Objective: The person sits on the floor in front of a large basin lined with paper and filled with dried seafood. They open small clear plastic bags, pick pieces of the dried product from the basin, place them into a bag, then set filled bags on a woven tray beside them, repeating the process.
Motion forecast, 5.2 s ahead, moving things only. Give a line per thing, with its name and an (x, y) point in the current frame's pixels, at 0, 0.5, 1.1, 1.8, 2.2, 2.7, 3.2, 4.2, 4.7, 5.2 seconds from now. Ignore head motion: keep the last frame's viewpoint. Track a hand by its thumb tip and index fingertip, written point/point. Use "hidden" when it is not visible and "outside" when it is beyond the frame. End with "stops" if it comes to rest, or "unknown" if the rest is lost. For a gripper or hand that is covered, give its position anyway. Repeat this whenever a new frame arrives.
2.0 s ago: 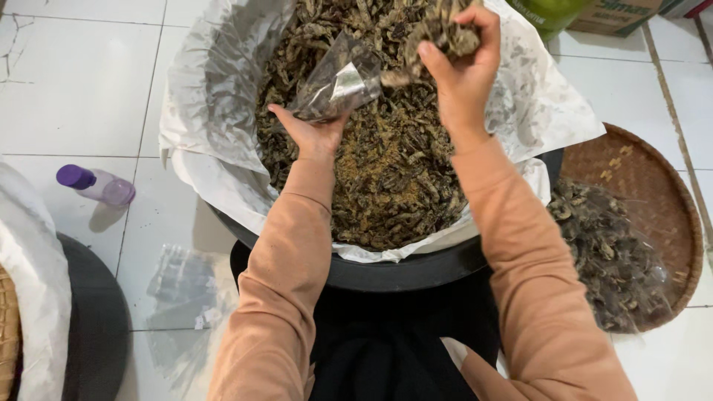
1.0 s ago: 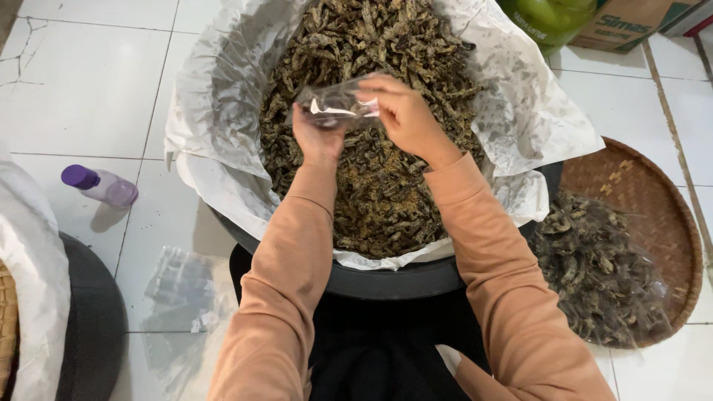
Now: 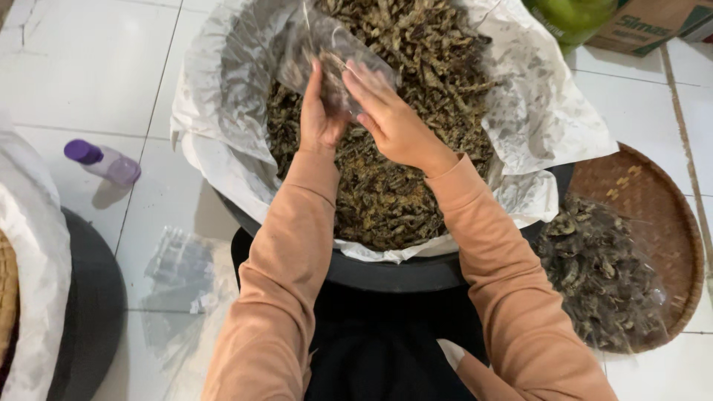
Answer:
small clear plastic bag: (332, 67) (287, 71) (323, 74) (361, 88) (349, 88) (347, 85) (306, 70) (358, 91) (364, 75) (494, 114)
handful of dried seafood: hidden hidden (361, 154) (390, 94) hidden hidden hidden hidden hidden hidden
left hand: (311, 62)/(331, 54) (242, 61)/(260, 52) (275, 78)/(288, 66) (323, 103)/(337, 88) (310, 81)/(328, 74) (329, 75)/(346, 71) (260, 69)/(282, 55) (350, 83)/(361, 81) (348, 78)/(366, 75) (427, 146)/(437, 128)
right hand: (359, 110)/(348, 78) (314, 199)/(290, 162) (355, 157)/(348, 148) (380, 100)/(395, 101) (392, 98)/(391, 94) (379, 111)/(365, 104) (371, 210)/(342, 190) (393, 101)/(382, 84) (408, 85)/(402, 73) (489, 170)/(527, 133)

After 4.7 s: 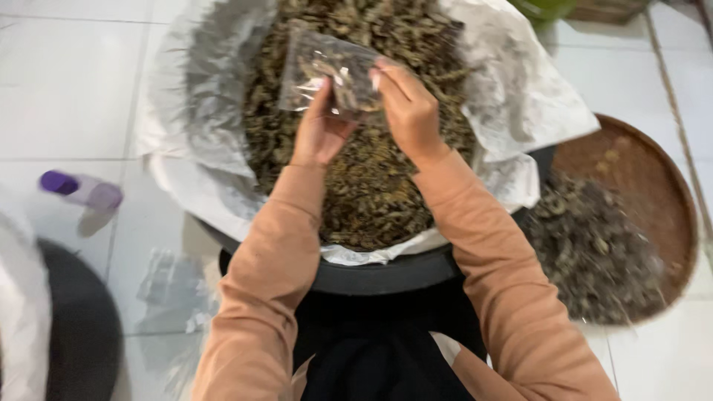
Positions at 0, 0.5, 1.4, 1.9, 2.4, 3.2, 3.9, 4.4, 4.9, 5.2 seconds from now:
small clear plastic bag: (334, 76) (469, 103) hidden hidden hidden hidden hidden hidden hidden hidden
small clear plastic bag: hidden hidden hidden hidden (112, 244) (355, 60) (367, 66) (235, 68) (255, 76) (252, 78)
left hand: (320, 80)/(338, 74) (402, 144)/(412, 123) (218, 306)/(203, 262) (190, 266)/(197, 257) (115, 230)/(114, 250) (344, 62)/(334, 60) (361, 76)/(336, 49) (162, 108)/(196, 65) (189, 106)/(226, 71) (182, 106)/(219, 75)
right hand: (378, 82)/(370, 71) (471, 160)/(504, 119) (597, 137)/(603, 131) (489, 71)/(487, 63) (391, 69)/(390, 61) (370, 104)/(352, 77) (368, 97)/(379, 45) (324, 79)/(310, 65) (234, 84)/(214, 74) (247, 95)/(227, 85)

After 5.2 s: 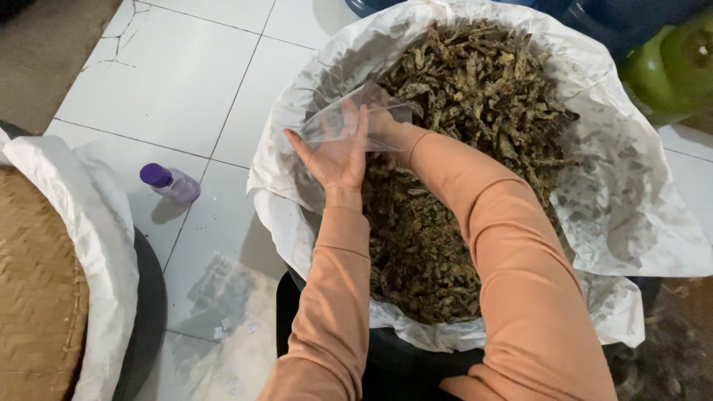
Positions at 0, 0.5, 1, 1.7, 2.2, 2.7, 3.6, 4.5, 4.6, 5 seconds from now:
small clear plastic bag: (354, 120) (371, 104) (401, 121) (377, 105) (379, 105) (397, 114) (417, 122) (403, 124) (406, 120) (407, 119)
handful of dried seafood: hidden (399, 147) (472, 105) (369, 124) (362, 125) hidden hidden hidden hidden hidden
handful of dried seafood: hidden hidden hidden hidden hidden (515, 102) (515, 88) (506, 107) (501, 99) (485, 97)
left hand: (286, 134)/(323, 108) (301, 128)/(335, 108) (337, 128)/(359, 136) (333, 127)/(363, 118) (322, 124)/(355, 116) (340, 124)/(370, 122) (355, 131)/(389, 117) (339, 139)/(373, 112) (343, 135)/(375, 110) (342, 142)/(382, 116)
right hand: (339, 129)/(324, 114) (390, 164)/(395, 144) (478, 138)/(476, 97) (414, 50)/(427, 50) (433, 164)/(405, 160) (502, 113)/(535, 80) (490, 86)/(557, 80) (479, 109)/(528, 81) (476, 106)/(518, 76) (469, 100)/(500, 67)

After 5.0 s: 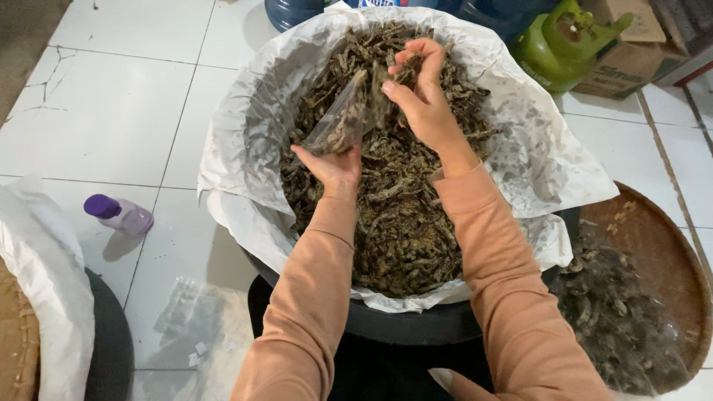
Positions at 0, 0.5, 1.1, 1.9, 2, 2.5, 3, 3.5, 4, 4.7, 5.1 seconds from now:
small clear plastic bag: (345, 116) (344, 118) (336, 126) (325, 123) (329, 124) (348, 120) (336, 123) (326, 128) (324, 121) (343, 126) (331, 122)
handful of dried seafood: (401, 76) (393, 96) hidden hidden hidden hidden hidden hidden hidden hidden hidden
left hand: (289, 146)/(322, 118) (284, 150)/(320, 119) (292, 119)/(321, 108) (284, 117)/(312, 104) (290, 118)/(316, 106) (323, 118)/(350, 113) (301, 124)/(323, 110) (290, 127)/(313, 111) (284, 126)/(303, 111) (310, 117)/(334, 105) (296, 127)/(316, 112)
right hand: (389, 80)/(407, 48) (406, 99)/(421, 105) (370, 155)/(360, 147) (379, 152)/(375, 148) (382, 151)/(374, 144) (376, 154)/(365, 147) (373, 155)/(374, 127) (377, 145)/(370, 130) (387, 136)/(385, 127) (378, 155)/(381, 155) (409, 125)/(408, 121)

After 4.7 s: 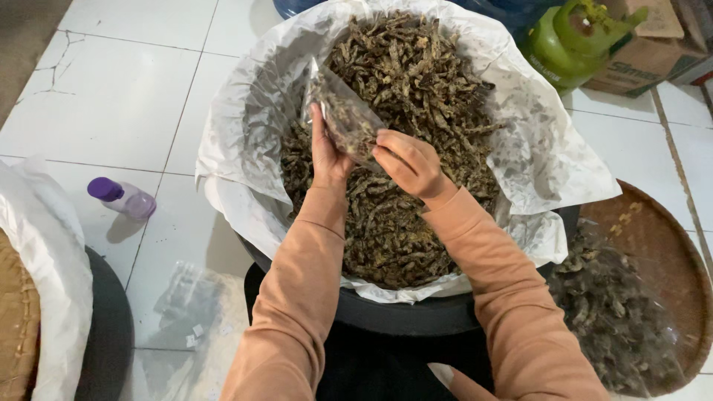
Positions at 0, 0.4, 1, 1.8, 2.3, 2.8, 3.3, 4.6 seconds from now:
small clear plastic bag: (343, 117) (333, 112) (351, 115) (347, 111) (419, 117) (646, 239) hidden hidden
left hand: (312, 106)/(336, 95) (298, 117)/(319, 102) (315, 113)/(337, 104) (314, 108)/(336, 97) (391, 132)/(406, 135) unknown
right hand: (376, 147)/(378, 146) (406, 116)/(405, 113) (400, 123)/(386, 109) (397, 124)/(400, 118) (437, 172)/(457, 121) (623, 238)/(644, 233) (564, 245)/(572, 244) (494, 212)/(493, 188)

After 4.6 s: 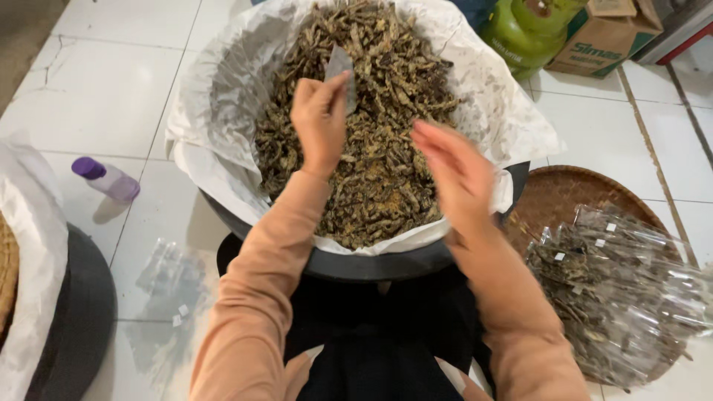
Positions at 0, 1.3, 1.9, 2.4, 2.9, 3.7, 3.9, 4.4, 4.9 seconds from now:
small clear plastic bag: (340, 78) (268, 93) (307, 104) (308, 98) (314, 108) (310, 107) (309, 108) (304, 101) (299, 96)
handful of dried seafood: hidden hidden hidden (362, 144) (357, 78) (333, 74) (332, 87) (311, 70) (308, 103)
left hand: (339, 90)/(342, 75) (222, 88)/(220, 90) (265, 96)/(280, 95) (266, 104)/(278, 110) (276, 101)/(297, 101) (282, 112)/(307, 101) (280, 113)/(307, 96) (272, 116)/(294, 99) (259, 109)/(282, 88)
right hand: (440, 162)/(436, 139) (309, 138)/(294, 114) (337, 221)/(317, 188) (363, 163)/(350, 137) (371, 101)/(353, 64) (336, 101)/(333, 62) (336, 106)/(319, 74) (310, 82)/(306, 58) (327, 137)/(330, 105)

